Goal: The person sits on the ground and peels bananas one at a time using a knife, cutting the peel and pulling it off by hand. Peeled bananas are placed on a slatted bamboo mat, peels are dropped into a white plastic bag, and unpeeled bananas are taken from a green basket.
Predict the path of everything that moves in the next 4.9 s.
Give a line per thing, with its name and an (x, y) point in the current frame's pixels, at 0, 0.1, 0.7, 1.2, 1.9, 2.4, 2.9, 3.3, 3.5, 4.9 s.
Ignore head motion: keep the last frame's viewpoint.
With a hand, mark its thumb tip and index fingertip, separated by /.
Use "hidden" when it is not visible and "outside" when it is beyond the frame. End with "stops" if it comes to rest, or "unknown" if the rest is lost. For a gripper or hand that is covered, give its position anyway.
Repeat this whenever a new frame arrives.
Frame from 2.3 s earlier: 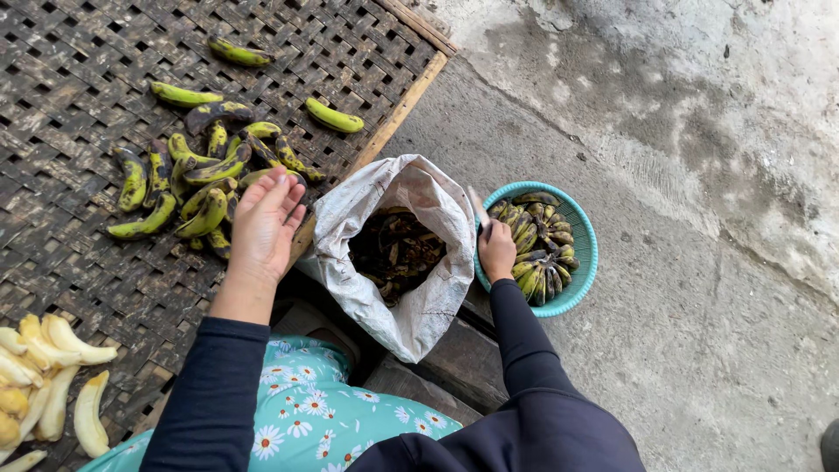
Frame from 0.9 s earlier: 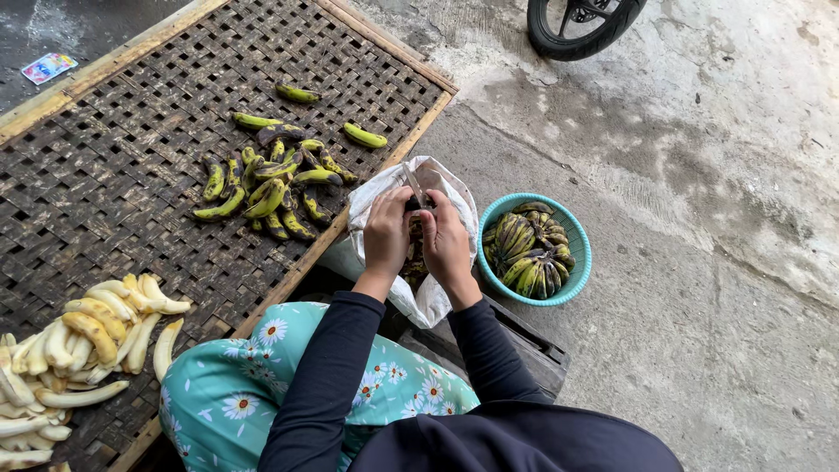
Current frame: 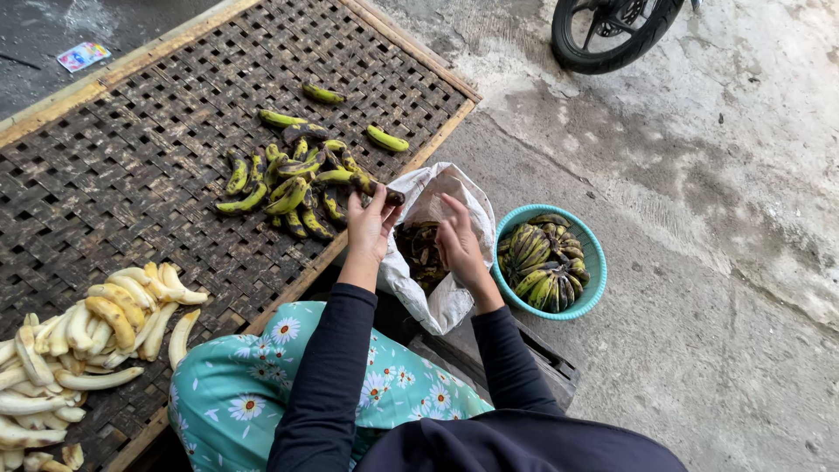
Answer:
kitchen knife: (411, 214) (407, 216) (408, 212) (449, 163) (447, 169) (446, 174) (455, 180) (459, 192) (438, 203) (466, 201)
dark-spotted banana: (381, 193) (398, 202) (400, 203) (412, 208) (396, 192) (415, 197) (421, 208) (407, 208) (409, 202) (423, 204)
left hand: (382, 184)/(377, 185) (392, 187)/(388, 191) (410, 201)/(397, 189) (403, 205)/(419, 197) (405, 197)/(402, 191) (414, 199)/(415, 189) (412, 194)/(423, 195) (399, 201)/(405, 199) (400, 199)/(404, 194) (426, 206)/(430, 193)
right hand: (439, 223)/(442, 195) (419, 236)/(430, 192) (413, 229)/(430, 200) (446, 173)/(442, 173) (415, 201)/(419, 190) (427, 192)/(427, 188) (436, 191)/(431, 195) (440, 204)/(446, 191) (423, 218)/(427, 211) (447, 204)/(450, 204)

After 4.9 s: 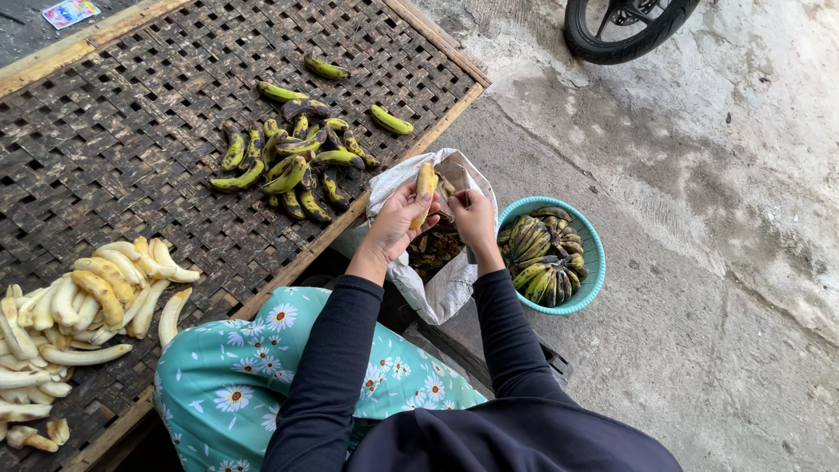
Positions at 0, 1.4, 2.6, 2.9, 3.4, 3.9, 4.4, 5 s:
kitchen knife: (468, 190) (461, 181) (451, 186) (453, 177) (485, 197) (479, 198) (402, 235) (405, 231)
dark-spotted banana: (425, 191) (425, 197) (402, 209) (401, 211) stops
left hand: (428, 193)/(432, 180) (430, 198)/(425, 180) (370, 165)/(419, 163) (378, 172)/(417, 179) (375, 181)/(391, 177) (371, 184)/(389, 178) (368, 177)/(383, 176) (376, 177)/(391, 178)
right hand: (448, 192)/(452, 193) (442, 192)/(439, 191) (430, 188)/(430, 159) (436, 182)/(438, 176) (497, 229)/(485, 202) (478, 219)/(476, 193) (414, 251)/(409, 218) (414, 241)/(410, 207)

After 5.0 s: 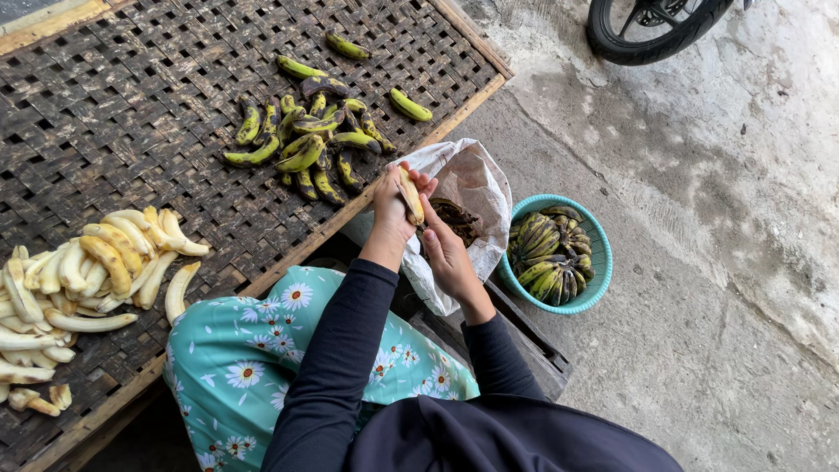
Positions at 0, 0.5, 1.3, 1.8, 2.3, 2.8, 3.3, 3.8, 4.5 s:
kitchen knife: (417, 220) (423, 186) (432, 136) (502, 211) (522, 214) (510, 257) (517, 219) (423, 218) (437, 200)
dark-spotted banana: (410, 195) (415, 197) (334, 160) (49, 249) (47, 279) stops
plump green banana: (303, 155) (303, 155) (303, 155) (303, 155) (303, 155) (310, 144) (436, 128) (409, 197) (418, 200)
left hand: (389, 164)/(404, 166) (402, 168)/(415, 171) (366, 154)/(355, 145) (50, 246)/(30, 239) (295, 168)/(281, 141) (325, 152)/(301, 136) (448, 140)/(455, 134) (416, 189)/(416, 187) (430, 205)/(408, 195)
right hand: (425, 231)/(424, 197) (422, 216)/(422, 184) (444, 168)/(456, 123) (502, 230)/(522, 200) (511, 242)/(531, 221) (509, 269)/(504, 260) (514, 240)/(525, 209) (432, 239)/(448, 198) (437, 221)/(451, 209)

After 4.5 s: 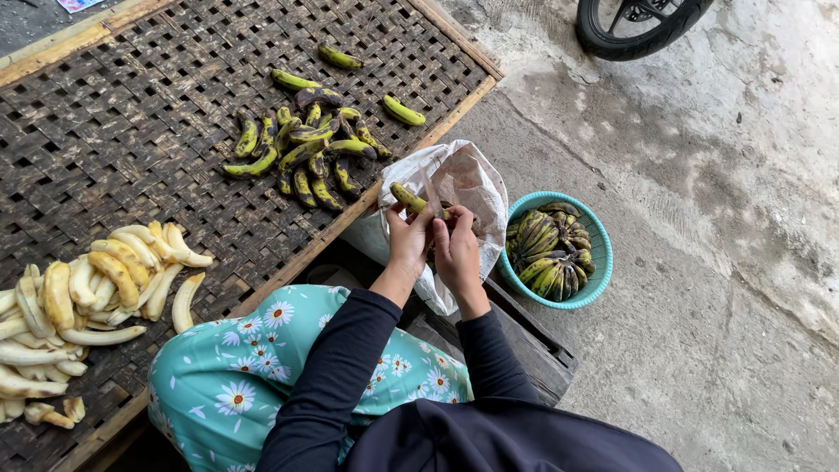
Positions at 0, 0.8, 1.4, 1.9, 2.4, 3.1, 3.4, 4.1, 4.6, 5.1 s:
kitchen knife: (434, 201) (481, 175) (443, 190) (459, 188) (465, 190) (420, 221) (398, 236) (408, 231) (423, 194) (437, 157)
plump green banana: (416, 202) (424, 206) (426, 194) (431, 208) (433, 208) (397, 211) (387, 206) (394, 209) (402, 212) (381, 183)
left hand: (428, 207)/(407, 198) (427, 202)/(436, 203) (424, 203)/(426, 198) (417, 202)/(427, 199) (432, 197)/(432, 195) (374, 174)/(390, 170) (359, 180)/(380, 176) (376, 182)/(391, 186) (383, 187)/(401, 182) (393, 166)/(397, 156)
right hand: (435, 222)/(449, 209) (480, 180)/(492, 174) (436, 205)/(441, 200) (447, 201)/(443, 205) (450, 203)/(445, 208) (443, 237)/(438, 206) (415, 254)/(408, 221) (415, 244)/(409, 215) (414, 228)/(407, 199) (454, 192)/(456, 144)

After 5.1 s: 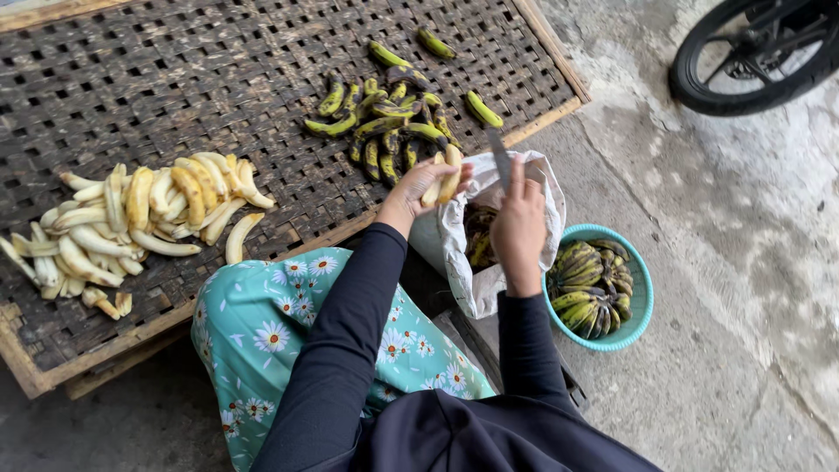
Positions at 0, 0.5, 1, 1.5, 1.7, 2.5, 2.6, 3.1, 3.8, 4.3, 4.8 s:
kitchen knife: (502, 164) (542, 233) (547, 254) (529, 236) (513, 220) (487, 214) (486, 207) (490, 197) (532, 179) (519, 210) (536, 180)
plump green banana: (443, 174) (241, 171) (269, 184) stops
curved green banana: (332, 127) (332, 127) (324, 125) (449, 121) (474, 176) (497, 207) (496, 207) (492, 208) (502, 211) (488, 188) (495, 195)
left hand: (454, 162)/(460, 154) (266, 150)/(248, 136) (326, 131)/(326, 126) (451, 132)/(451, 132) (469, 160)/(478, 166) (483, 194)/(490, 202) (483, 193)/(490, 201) (481, 193)/(485, 197) (489, 217)/(501, 189) (477, 189)/(489, 175) (475, 189)/(490, 188)
right hand: (508, 202)/(524, 156) (539, 259)/(563, 227) (542, 274)/(570, 246) (507, 250)/(531, 223) (502, 241)/(525, 209) (488, 229)/(511, 204) (488, 225)/(512, 203) (495, 215)/(509, 202) (539, 191)/(527, 202) (516, 201)/(512, 197) (505, 188)/(506, 188)

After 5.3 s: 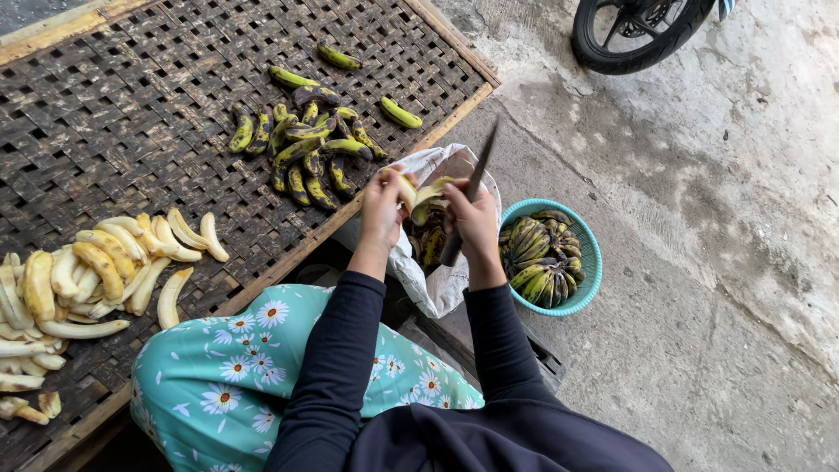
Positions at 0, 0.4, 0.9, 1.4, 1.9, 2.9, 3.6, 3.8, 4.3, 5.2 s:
kitchen knife: (473, 184) (473, 193) (484, 189) (520, 201) (465, 208) (399, 229) (407, 222) (410, 218) (415, 210) (485, 221)
curved green banana: (402, 189) (420, 185) (429, 190) (405, 195) (412, 198) (390, 199) (399, 200) (404, 203) (400, 205) (190, 212)
left hand: (391, 173)/(399, 170) (431, 193)/(422, 175) (434, 189)/(436, 183) (388, 177)/(389, 176) (402, 179)/(410, 157) (366, 166)/(379, 169) (377, 167)/(393, 174) (384, 171)/(400, 177) (402, 171)/(412, 168) (183, 190)/(151, 170)
right hand: (450, 188)/(451, 189) (445, 198)/(455, 178) (467, 182)/(461, 181) (504, 189)/(501, 184) (432, 214)/(432, 206) (409, 245)/(405, 211) (411, 230)/(409, 198) (414, 227)/(413, 195) (414, 225)/(419, 190) (487, 244)/(500, 214)

